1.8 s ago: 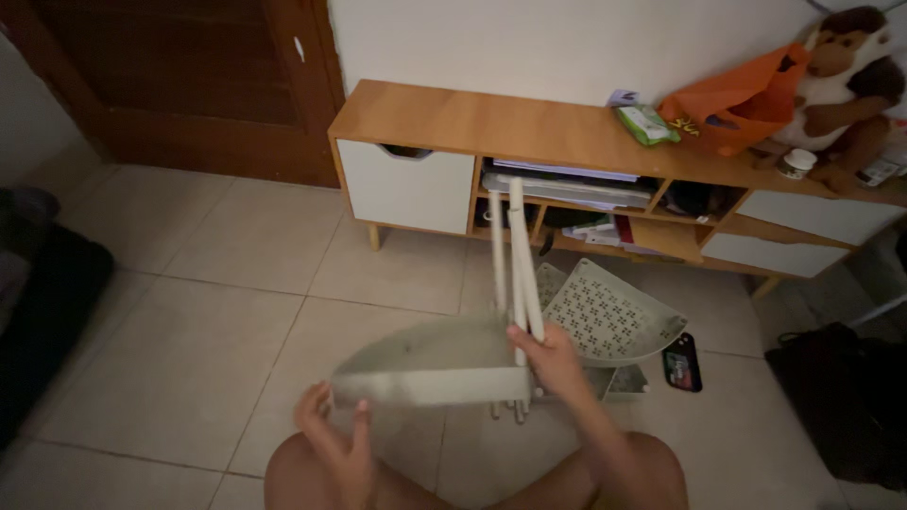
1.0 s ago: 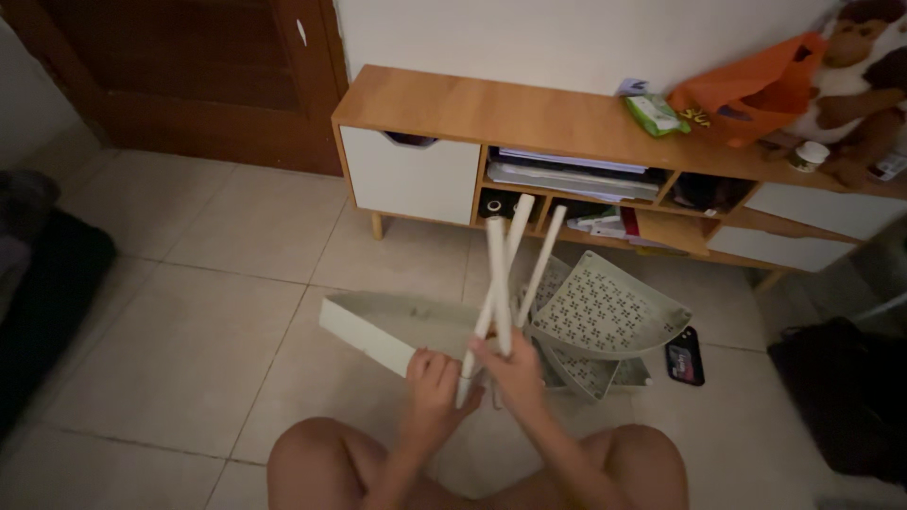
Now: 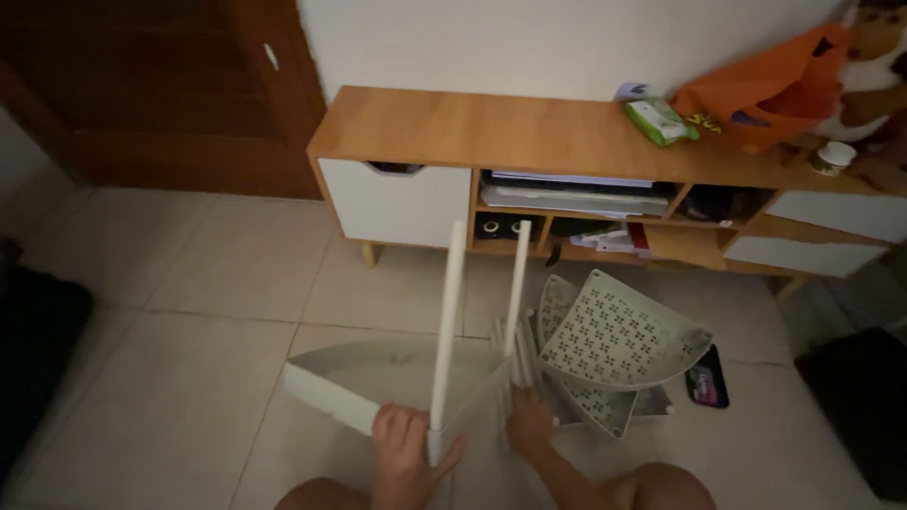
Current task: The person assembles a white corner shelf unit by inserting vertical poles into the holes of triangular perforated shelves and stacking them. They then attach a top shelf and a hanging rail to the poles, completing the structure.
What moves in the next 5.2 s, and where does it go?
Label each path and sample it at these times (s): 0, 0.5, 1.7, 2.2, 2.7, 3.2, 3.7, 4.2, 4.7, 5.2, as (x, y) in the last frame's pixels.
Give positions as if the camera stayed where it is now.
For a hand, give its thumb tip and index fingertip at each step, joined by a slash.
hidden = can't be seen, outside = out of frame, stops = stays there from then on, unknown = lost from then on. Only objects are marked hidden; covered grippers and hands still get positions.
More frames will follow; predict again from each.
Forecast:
pale triangular perforated shelf: (394, 380) (398, 421) (415, 422) (427, 438) (370, 408) (370, 391) (384, 394) (437, 401) (427, 387) (420, 400)
white plastic pole: (448, 323) (490, 345) (529, 346) (654, 264) (508, 384) (501, 370) (444, 392) stops
white plastic pole: (517, 288) (541, 313) (559, 314) (539, 341) (449, 268) (454, 269) (470, 275) (540, 277) (511, 322) (525, 344)
left hand: (457, 438)/(431, 421) (487, 476)/(464, 456) (518, 486)/(497, 464) (483, 478)/(460, 479) (406, 441)/(384, 444) (404, 430)/(383, 432) (407, 432)/(385, 431) (402, 436)/(380, 428) (484, 471)/(459, 415) (496, 466)/(478, 446)
right hand: (518, 414)/(516, 385) (533, 386)/(526, 366) (485, 393)/(501, 405) (607, 296)/(619, 331) (516, 421)/(519, 398) (514, 405)/(510, 382) (508, 365)/(506, 363) (541, 315)/(536, 339) (478, 359)/(475, 382) (485, 363)/(501, 392)

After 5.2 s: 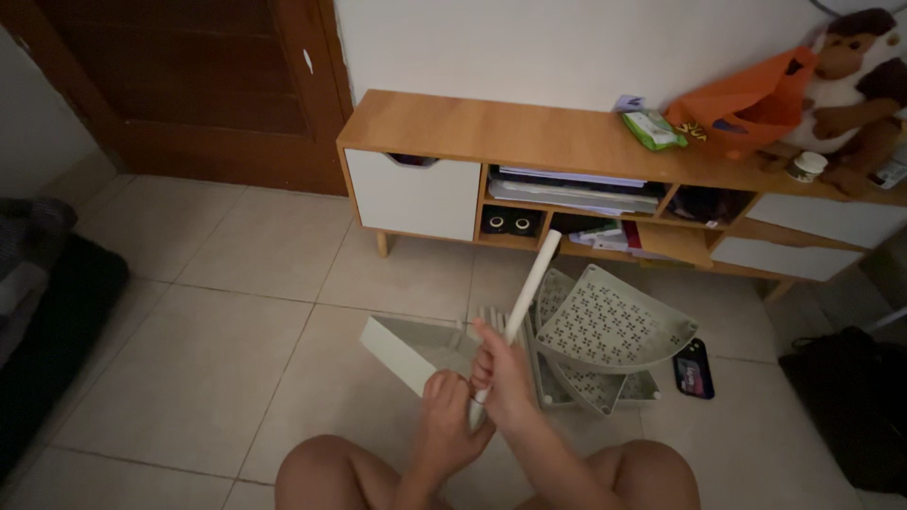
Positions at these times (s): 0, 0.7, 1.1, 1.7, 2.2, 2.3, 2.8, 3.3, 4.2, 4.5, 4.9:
pale triangular perforated shelf: (422, 354) (420, 351) (414, 355) (375, 371) (361, 364) (363, 360) (376, 340) (380, 350) (388, 363) stops
white plastic pole: (444, 371) (444, 371) (444, 371) (444, 371) (444, 371) (444, 371) (444, 371) (444, 371) (455, 366) (473, 351) (479, 352)
white plastic pole: (519, 312) (530, 307) (528, 304) (502, 334) (471, 364) (474, 364) (467, 372) (461, 376) (464, 365) (484, 356) (484, 356)
left hand: (489, 416)/(473, 395) (492, 419)/(475, 399) (483, 420)/(463, 407) (422, 423)/(395, 426) (411, 414)/(390, 412) (415, 408)/(397, 405) (416, 398)/(407, 397) (417, 422)/(405, 412) (372, 416)/(346, 393) (375, 426)/(364, 427) (390, 436)/(382, 433)
right hand: (482, 325)/(496, 352) (485, 332)/(496, 348) (497, 320)/(497, 336) (511, 372)/(517, 363) (470, 397)/(472, 380) (473, 402)/(473, 383) (478, 424)/(475, 394) (480, 444)/(475, 413) (455, 414)/(451, 405) (479, 386)/(472, 372) (484, 390)/(488, 386)

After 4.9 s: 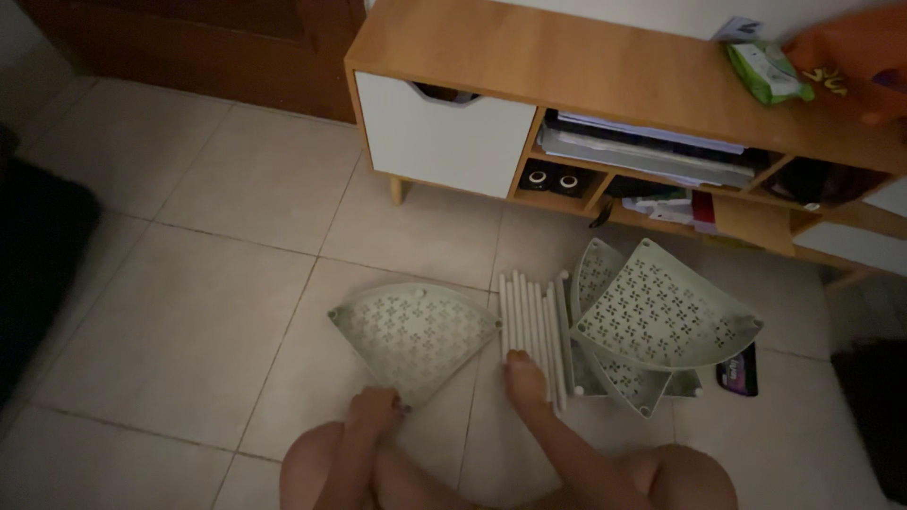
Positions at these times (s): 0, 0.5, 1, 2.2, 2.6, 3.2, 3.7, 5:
pale triangular perforated shelf: (412, 337) (416, 331) (425, 327) (425, 327) (425, 327) (425, 327) (427, 320) (417, 322)
white plastic pole: (505, 326) (500, 334) (478, 347) (463, 377) (461, 371) (447, 381) (435, 385) (358, 373)
white plastic pole: (517, 326) (517, 326) (517, 326) (517, 326) (517, 326) (517, 326) (509, 346) (510, 334)
left hand: (403, 412)/(394, 406) (412, 411)/(418, 395) (406, 410)/(414, 392) (421, 419)/(430, 380) (424, 418)/(433, 380) (419, 413)/(414, 410) (471, 350)/(468, 332) (424, 383)/(427, 376)
right hand: (508, 367)/(512, 363) (496, 365)/(514, 344) (459, 394)/(461, 378) (455, 394)/(453, 381) (461, 390)/(462, 380) (511, 378)/(514, 365) (494, 390)/(518, 363) (498, 353)/(504, 348)

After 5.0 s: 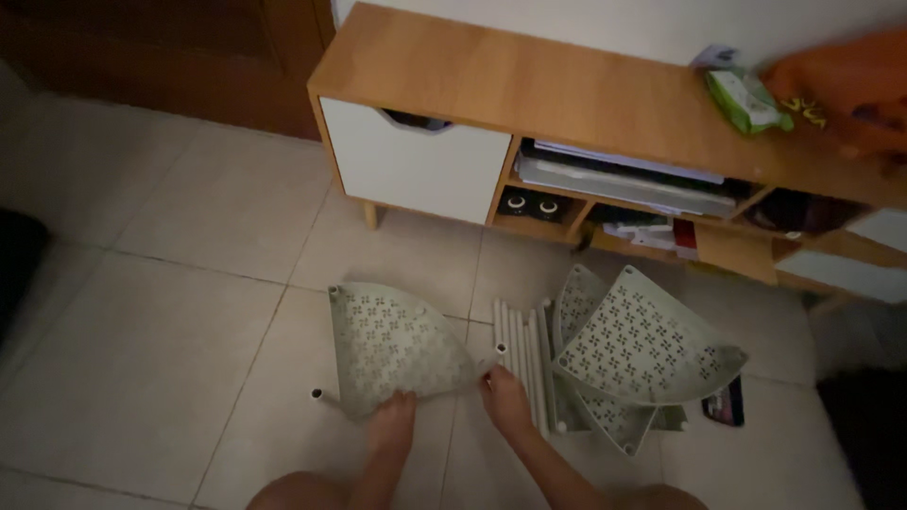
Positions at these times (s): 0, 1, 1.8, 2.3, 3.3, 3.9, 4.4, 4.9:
pale triangular perforated shelf: (394, 350) (385, 340) (380, 359) (412, 368) (418, 390) stops
pale triangular perforated shelf: (645, 343) (645, 343) (645, 343) (645, 343) (645, 343) (645, 343) (647, 337) (677, 319)
white plastic pole: (333, 405) (290, 330) (261, 386) (300, 362) (306, 368) stops
white plastic pole: (490, 363) (421, 410) (355, 265) (422, 273) (431, 279) stops
white plastic pole: (500, 337) (499, 380) (557, 411) (562, 386) (525, 385) (540, 398) stops
left hand: (403, 412)/(406, 404) (447, 391)/(444, 362) (424, 398)/(424, 393) (436, 431)/(441, 423) (440, 433)/(441, 428) (435, 432)/(439, 423) (426, 459)/(423, 416) (344, 370)/(296, 353)
right hand: (479, 380)/(486, 375) (494, 421)/(506, 404) (508, 436)/(511, 423) (520, 390)/(530, 386) (506, 392)/(513, 387) (542, 454)/(552, 429) (652, 399)/(640, 383) (685, 367)/(680, 342)

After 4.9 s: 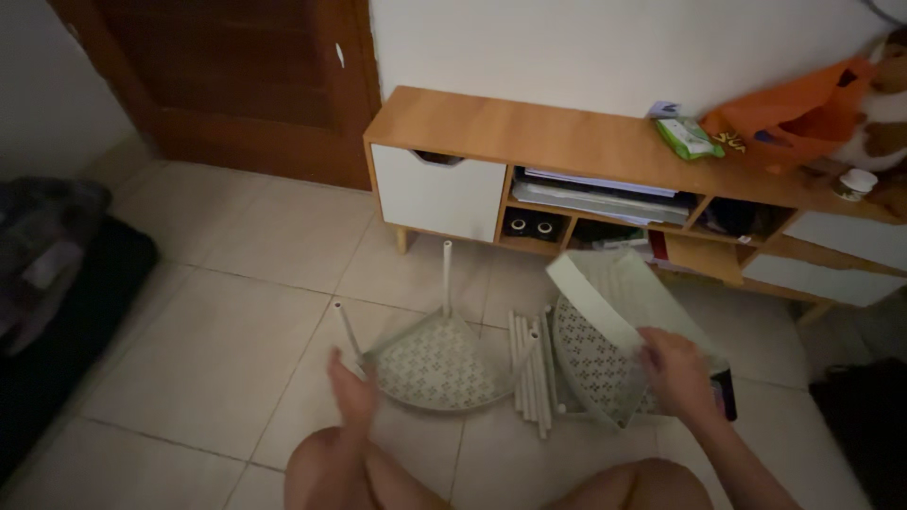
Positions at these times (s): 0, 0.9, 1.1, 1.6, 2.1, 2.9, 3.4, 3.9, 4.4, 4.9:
pale triangular perforated shelf: (631, 309) (427, 311) (427, 313) (424, 321) (426, 321) stops
white plastic pole: (350, 336) (336, 381) (336, 386) (335, 390) (339, 386) (345, 379) stops
white plastic pole: (524, 358) (524, 358) (524, 358) (524, 358) (524, 358) (543, 349) (532, 367) (531, 371) stops
left hand: (372, 368)/(335, 350) (337, 356)/(335, 348) (336, 358)/(331, 347) (333, 364)/(332, 349) (329, 365)/(321, 360) (389, 370)/(394, 377) (380, 375)/(389, 380) (379, 369)/(385, 378) (379, 369)/(384, 377) (334, 363)/(326, 367)
right hand: (645, 352)/(640, 332) (443, 371)/(428, 360) (443, 378)/(429, 367) (440, 389)/(422, 378) (441, 392)/(423, 379) (531, 364)/(545, 349) (533, 362)/(529, 355) (539, 357)/(532, 349) (548, 332)/(538, 337) (547, 329)/(536, 337)

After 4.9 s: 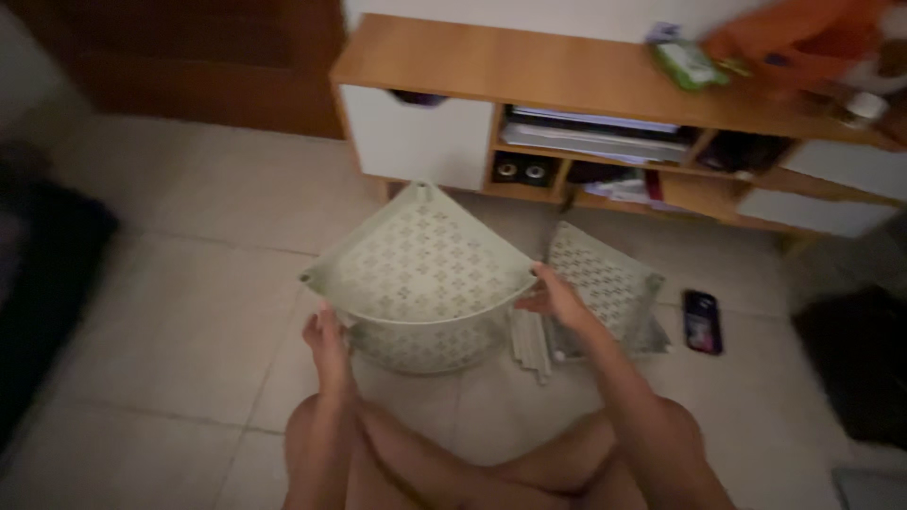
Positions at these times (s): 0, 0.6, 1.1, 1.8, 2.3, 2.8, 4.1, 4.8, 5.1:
pale triangular perforated shelf: (425, 347) (425, 347) (425, 347) (398, 355) (427, 350) (389, 346) (386, 327) (454, 289) (454, 289)
pale triangular perforated shelf: (422, 259) (434, 258) (437, 262) (400, 263) (400, 244) (394, 242) (394, 248) (402, 244) (399, 241)
white plastic pole: (337, 326) (337, 326) (337, 326) hidden hidden (345, 347) (468, 263) hidden hidden
white plastic pole: hidden hidden hidden hidden (466, 275) (478, 290) (464, 336) hidden hidden
white plastic pole: (522, 309) (518, 313) (518, 313) hidden hidden hidden (323, 319) hidden hidden
left hand: (324, 311)/(317, 315) (311, 275)/(327, 279) (313, 276)/(329, 279) (483, 293)/(463, 265) (416, 318)/(426, 293) (443, 284)/(456, 260) (457, 305)/(451, 263) (428, 326)/(433, 292) (429, 320)/(437, 290)
right hand: (541, 263)/(530, 272) (547, 257)/(535, 267) (546, 260)/(528, 271) (496, 341)/(482, 337) (463, 356)/(459, 352) (479, 292)/(484, 275) (462, 343)/(463, 322) (532, 344)/(537, 326) (529, 322)/(537, 311)

